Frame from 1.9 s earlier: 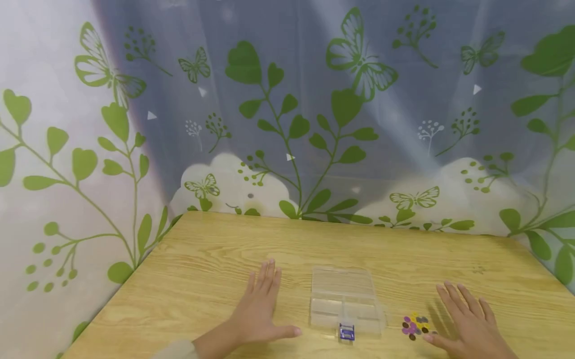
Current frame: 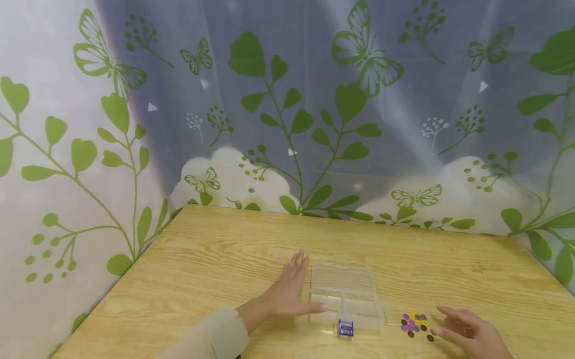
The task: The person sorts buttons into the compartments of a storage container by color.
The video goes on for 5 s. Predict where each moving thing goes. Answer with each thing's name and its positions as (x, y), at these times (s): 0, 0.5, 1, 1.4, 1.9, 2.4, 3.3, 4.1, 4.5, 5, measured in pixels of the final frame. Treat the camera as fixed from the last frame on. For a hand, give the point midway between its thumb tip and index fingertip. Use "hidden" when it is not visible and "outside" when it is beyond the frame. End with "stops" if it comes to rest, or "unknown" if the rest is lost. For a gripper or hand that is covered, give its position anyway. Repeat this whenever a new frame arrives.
small gray button: (433, 331) (433, 331) (433, 331) (433, 331) (433, 331) (433, 331) (434, 329) (434, 327) (434, 324) (435, 318)
right hand: (430, 308) (428, 317) (427, 322) (426, 323) (426, 323) (427, 321) (426, 321) (426, 315) (428, 312) (427, 306)

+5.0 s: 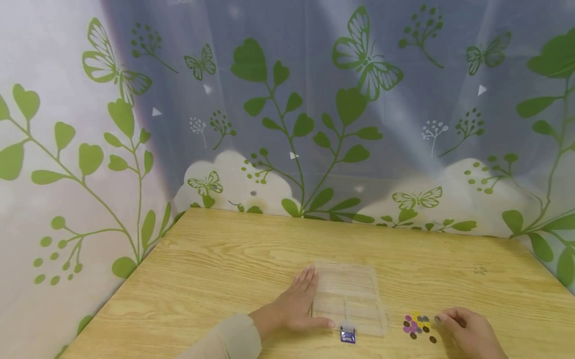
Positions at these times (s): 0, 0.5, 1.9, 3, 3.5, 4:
small gray button: (437, 319) (425, 310) (378, 290) (344, 287) (336, 294) (335, 301)
right hand: (429, 308) (420, 299) (377, 284) (344, 281) (336, 286) (333, 290)

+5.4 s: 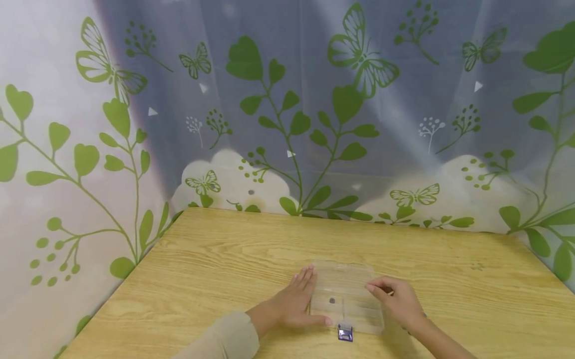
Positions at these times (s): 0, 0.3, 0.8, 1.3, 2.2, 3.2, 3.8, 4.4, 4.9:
right hand: (362, 280) (372, 282) (387, 284) (404, 286) (413, 301) (414, 304) (414, 305) (414, 304) (416, 300)

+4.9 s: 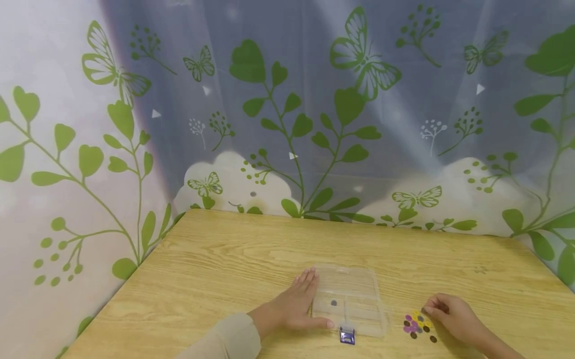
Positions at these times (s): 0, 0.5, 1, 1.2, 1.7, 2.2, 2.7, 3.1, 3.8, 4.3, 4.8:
small gray button: (425, 311) (425, 309) (424, 308) (423, 307) (413, 301) (396, 297) (377, 293) (361, 292) (337, 292) (331, 299) (330, 305)
right hand: (418, 303) (419, 300) (419, 302) (419, 302) (409, 296) (393, 293) (375, 289) (361, 288) (338, 287) (332, 293) (329, 296)

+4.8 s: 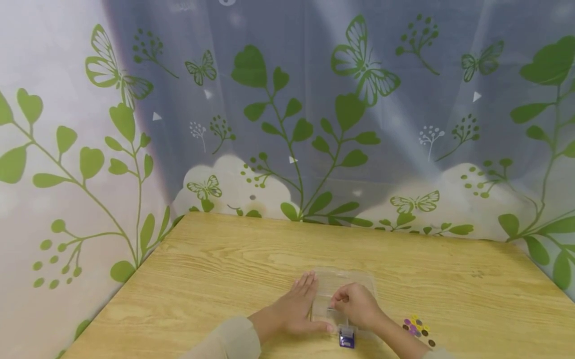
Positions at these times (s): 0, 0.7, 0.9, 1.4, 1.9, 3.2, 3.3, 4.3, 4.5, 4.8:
right hand: (328, 299) (341, 290) (348, 289) (373, 291) (389, 298) (409, 324) stops

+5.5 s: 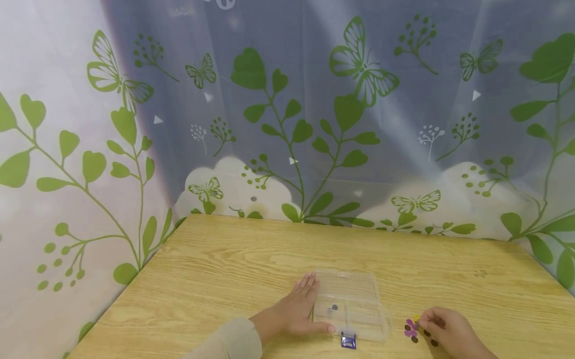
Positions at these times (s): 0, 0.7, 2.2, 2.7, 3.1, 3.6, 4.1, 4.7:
small gray button: (418, 323) (408, 316) (359, 297) (345, 300) (342, 304) (340, 308) (340, 314) (340, 314)
right hand: (413, 317) (406, 310) (361, 292) (347, 295) (342, 299) (340, 302) (343, 298) (366, 291)

